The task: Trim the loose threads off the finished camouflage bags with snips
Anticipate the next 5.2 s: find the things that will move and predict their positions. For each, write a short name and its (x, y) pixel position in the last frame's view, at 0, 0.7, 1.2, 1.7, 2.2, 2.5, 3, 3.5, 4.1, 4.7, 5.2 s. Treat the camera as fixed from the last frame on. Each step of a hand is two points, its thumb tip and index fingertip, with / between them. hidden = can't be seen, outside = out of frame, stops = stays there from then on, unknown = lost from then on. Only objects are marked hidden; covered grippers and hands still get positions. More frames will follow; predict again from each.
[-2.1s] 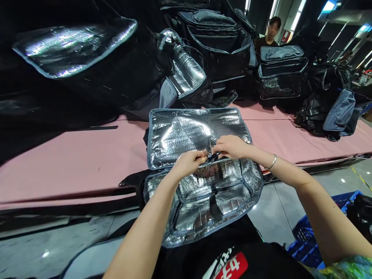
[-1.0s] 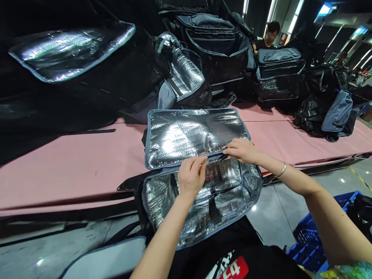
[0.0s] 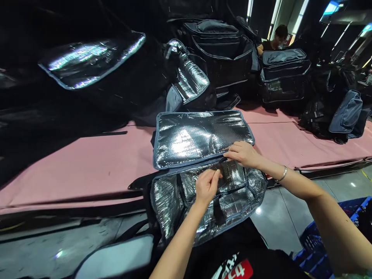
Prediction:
black bag with silver foil lining: (208, 169) (212, 174) (213, 178) (213, 178) (214, 178) (213, 178) (214, 178) (214, 178) (215, 177) (213, 172) (217, 176)
red-handled thread snips: (230, 156) (224, 176) (222, 190) (215, 190) (215, 190) (218, 190) (217, 189) (215, 189) (217, 185) (214, 187) (205, 186)
left hand: (219, 172)/(220, 177) (193, 181)/(197, 183) (196, 187)/(200, 188) (196, 187)/(200, 188) (197, 186)/(200, 188) (196, 186)/(200, 188) (197, 187)/(201, 187) (197, 187)/(200, 187) (197, 186)/(200, 188) (174, 178)/(182, 183) (183, 190)/(187, 194)
right hand: (226, 159)/(225, 156) (226, 173)/(217, 173) (216, 190)/(218, 188) (212, 190)/(213, 189) (211, 191)/(213, 189) (214, 191)/(216, 188) (214, 190)/(216, 188) (213, 191)/(215, 189) (213, 187)/(213, 183) (212, 186)/(210, 188) (201, 187)/(192, 185)

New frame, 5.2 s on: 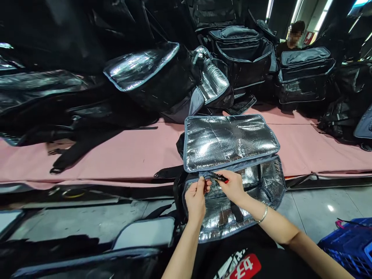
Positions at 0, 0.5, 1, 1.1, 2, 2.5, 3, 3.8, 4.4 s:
red-handled thread snips: (222, 178) (218, 183) (223, 181) (223, 181) (222, 181) (225, 186) (238, 168) (241, 159) (239, 151)
left hand: (204, 178)/(207, 183) (205, 172)/(205, 182) (205, 175)/(206, 181) (205, 176)/(206, 182) (205, 176)/(207, 182) (205, 176)/(206, 182) (204, 173)/(208, 177) (214, 159)/(215, 162) (218, 165)/(219, 164)
right hand: (219, 179)/(212, 175) (222, 180)/(212, 177) (218, 182)/(220, 179) (218, 181)/(220, 180) (216, 182)/(218, 181) (216, 181)/(218, 181) (238, 165)/(233, 164) (229, 158)/(233, 159) (236, 152)/(235, 154)

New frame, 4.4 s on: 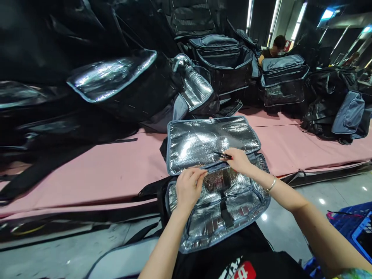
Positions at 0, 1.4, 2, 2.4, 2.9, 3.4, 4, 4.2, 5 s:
red-handled thread snips: (227, 157) (242, 163) (246, 157) (245, 157) (233, 163) (240, 162) (232, 162) (231, 162) (242, 161)
left hand: (205, 174)/(206, 172) (222, 165)/(222, 169) (219, 167)/(220, 171) (219, 167)/(220, 171) (219, 168)/(219, 173) stops
right hand: (223, 158)/(223, 161) (231, 163)/(232, 164) (237, 162)/(236, 163) (237, 162)/(236, 163) (233, 164)/(230, 163) (236, 164)/(235, 164) (234, 165)/(230, 165) (232, 166)/(229, 165) (237, 164)/(235, 166)

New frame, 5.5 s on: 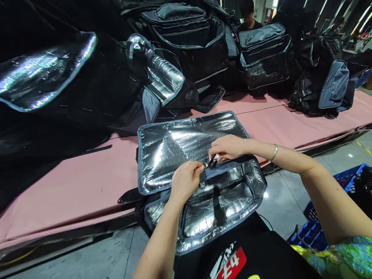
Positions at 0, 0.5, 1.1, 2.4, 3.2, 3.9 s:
red-handled thread snips: (215, 159) (234, 154) (218, 155) (217, 156) (223, 155) (221, 155)
left hand: (202, 167)/(203, 171) (203, 166)/(204, 171) (204, 166)/(205, 170) (204, 166)/(204, 171) (205, 171)/(204, 169) (208, 173)/(205, 171)

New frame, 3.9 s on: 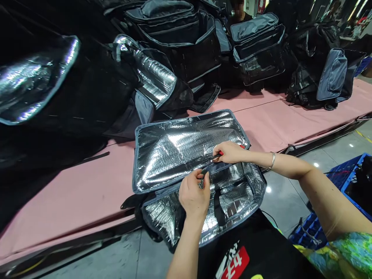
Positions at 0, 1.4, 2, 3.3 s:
black bag with silver foil lining: (199, 173) (200, 173) (202, 177) (203, 181)
red-handled thread snips: (219, 155) (228, 157) (209, 166) (223, 167)
left hand: (207, 174)/(203, 173) (212, 180)/(216, 182) (163, 185)/(166, 181) (171, 183)/(173, 182)
right hand: (214, 161)/(215, 160) (219, 161)/(220, 160) (206, 171)/(203, 165) (214, 173)/(213, 167)

